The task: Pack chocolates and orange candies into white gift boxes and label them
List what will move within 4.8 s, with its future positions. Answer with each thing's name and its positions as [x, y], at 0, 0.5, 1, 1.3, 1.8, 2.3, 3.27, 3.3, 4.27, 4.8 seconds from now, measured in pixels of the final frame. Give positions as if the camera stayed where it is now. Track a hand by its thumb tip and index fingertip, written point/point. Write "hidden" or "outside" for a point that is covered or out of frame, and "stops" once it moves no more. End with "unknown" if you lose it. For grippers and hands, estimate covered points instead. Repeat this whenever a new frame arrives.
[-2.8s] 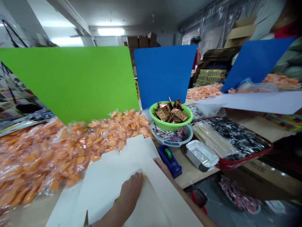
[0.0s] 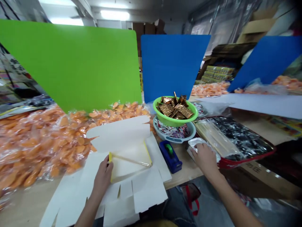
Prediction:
foil tray: [202, 149] [203, 148] [202, 145] [197, 144] [186, 157] [184, 157] [189, 159] [189, 158] [138, 154] [142, 158]
small purple sachet: hidden hidden hidden hidden [177, 134] [181, 153] [186, 150] [185, 149] [143, 150] [145, 155]
small white and red sachet: hidden hidden hidden hidden hidden hidden [188, 161] [188, 161] [138, 160] [142, 164]
small black item in clear wrapper: hidden hidden hidden hidden hidden hidden hidden hidden [137, 153] [141, 158]
left hand: [111, 161]/[109, 155] [132, 161]/[125, 149] [194, 156]/[191, 152] [195, 144]/[188, 141] [178, 151]/[178, 151] [174, 146]/[176, 151] [179, 144]/[180, 149] [179, 144]/[179, 149] [132, 142]/[134, 147] [131, 148]/[132, 151]
right hand: [191, 149]/[194, 149] [195, 150]/[196, 153] [200, 147]/[200, 149] [199, 151]/[199, 154] [179, 132]/[178, 133] [179, 132]/[178, 134] [243, 134]/[238, 134] [241, 133]/[236, 133] unknown

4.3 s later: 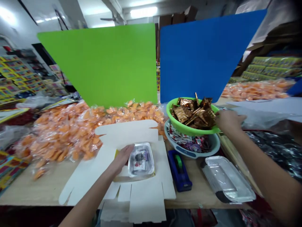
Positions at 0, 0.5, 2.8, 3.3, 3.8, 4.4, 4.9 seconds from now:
gift box with white inside and colorful yellow print: [132, 153] [132, 153] [132, 153] [139, 158] [144, 163] [138, 158] [130, 157]
foil tray: [141, 159] [145, 163] [143, 164] stops
small white and red sachet: [139, 166] [144, 169] hidden hidden hidden hidden hidden
small black item in clear wrapper: [139, 158] [144, 162] hidden hidden hidden hidden hidden
bronze foil chocolate packet: hidden [156, 152] [144, 163] stops
orange candy in clear wrapper: hidden hidden hidden [52, 160] [34, 164] [130, 160] [139, 169]
left hand: [135, 145]/[138, 151] [136, 151]/[137, 153] [60, 159]/[61, 158] [55, 156]/[50, 154] [28, 164]/[28, 163] [123, 153]/[123, 146] [103, 143]/[102, 138]

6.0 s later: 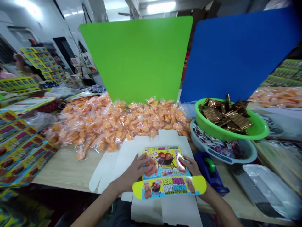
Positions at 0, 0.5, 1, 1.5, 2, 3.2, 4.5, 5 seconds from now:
gift box with white inside and colorful yellow print: [165, 169] [166, 175] [157, 162] [156, 159] [157, 161] [156, 162] [165, 160] [168, 157]
left hand: [147, 186]/[153, 168] [147, 193]/[151, 178] [143, 172]/[140, 157] [144, 164]/[138, 156] [145, 167]/[139, 156] [134, 157]/[134, 154] [149, 166]/[163, 161] [157, 161]/[165, 155]

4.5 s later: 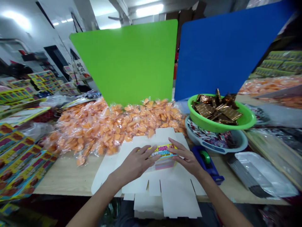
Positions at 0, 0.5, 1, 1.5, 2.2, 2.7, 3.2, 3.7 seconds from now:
gift box with white inside and colorful yellow print: [162, 156] [167, 154] [166, 154] [166, 155] [165, 151] [166, 151] [166, 154] [164, 159]
left hand: [147, 163]/[159, 157] [154, 158]/[162, 152] [156, 158]/[161, 151] [158, 156]/[162, 149] [158, 159]/[164, 151] [157, 158]/[162, 150] [158, 158]/[158, 152] [153, 163]/[155, 155]
right hand: [173, 157]/[167, 149] [218, 170]/[218, 171] [221, 170]/[222, 175] [218, 187]/[217, 191] [168, 143]/[176, 144] [215, 169]/[214, 167] [216, 171]/[216, 173] [220, 186]/[219, 189]

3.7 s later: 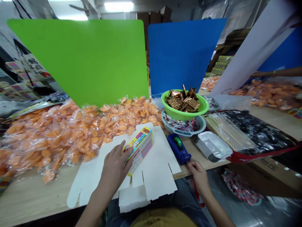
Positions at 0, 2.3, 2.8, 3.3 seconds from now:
gift box with white inside and colorful yellow print: [139, 150] outside outside outside
left hand: [132, 157]/[133, 150] outside/[17, 215] outside [34, 188]/[36, 183]

